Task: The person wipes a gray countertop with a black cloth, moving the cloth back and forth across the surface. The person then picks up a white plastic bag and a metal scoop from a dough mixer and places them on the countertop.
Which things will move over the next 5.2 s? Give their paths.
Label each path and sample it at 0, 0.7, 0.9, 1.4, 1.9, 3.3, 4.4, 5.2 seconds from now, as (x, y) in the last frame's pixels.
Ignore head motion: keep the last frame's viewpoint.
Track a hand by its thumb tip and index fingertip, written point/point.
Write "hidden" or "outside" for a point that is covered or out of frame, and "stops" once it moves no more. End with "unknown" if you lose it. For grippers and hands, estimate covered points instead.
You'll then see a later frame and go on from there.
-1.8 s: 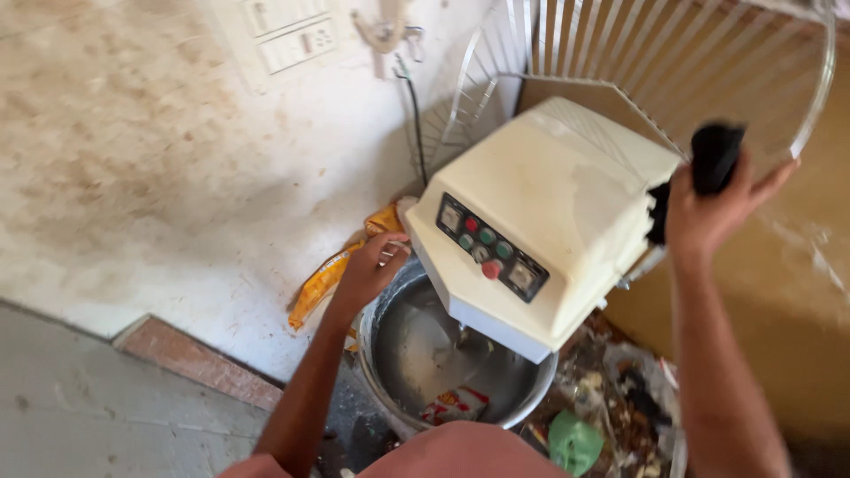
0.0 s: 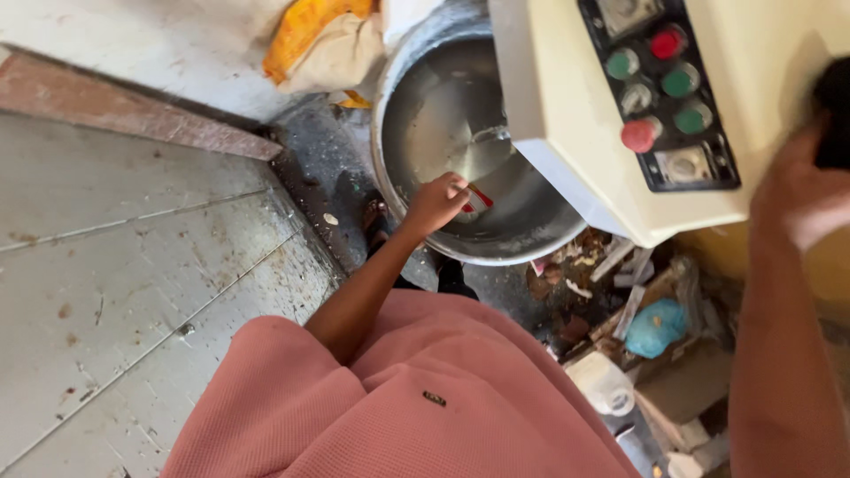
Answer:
black cloth: (834, 113) hidden hidden hidden hidden outside outside outside
red and white packet: (474, 200) (474, 200) (527, 155) (551, 199) (509, 214) outside outside outside
left hand: (464, 191)/(461, 181) (496, 166)/(489, 156) (501, 176)/(491, 164) (511, 218)/(508, 213) (477, 223)/(467, 222) (734, 347)/(708, 338) outside outside
right hand: (801, 129)/(828, 124) (797, 117)/(819, 109) (811, 147)/(835, 140) outside unknown

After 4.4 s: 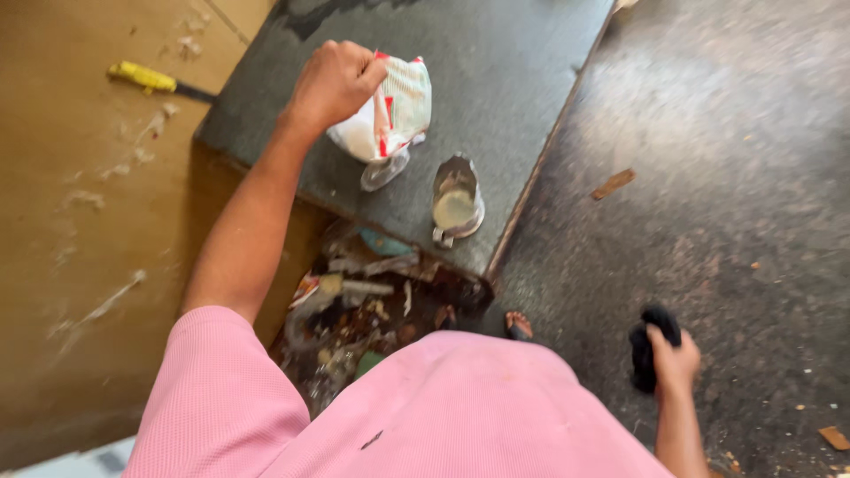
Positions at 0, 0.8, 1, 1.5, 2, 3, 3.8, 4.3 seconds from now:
black cloth: (652, 345) (524, 320) (513, 304) (478, 269) (494, 261) (480, 265) (487, 244) (500, 249)
red and white packet: (398, 104) (397, 132) (404, 138) (415, 127) (405, 131) (392, 138) (406, 124) (411, 127)
left hand: (382, 64)/(366, 85) (393, 147)/(394, 164) (402, 157)/(394, 167) (405, 165)/(395, 167) (388, 145)/(388, 153) (384, 169)/(380, 176) (397, 170)/(393, 172) (400, 172)/(394, 175)
right hand: (646, 321)/(654, 320) (515, 313)/(530, 303) (501, 294)/(516, 282) (470, 269)/(479, 249) (486, 259)/(497, 243) (471, 261)/(481, 245) (480, 250)/(492, 230) (493, 252)/(502, 234)

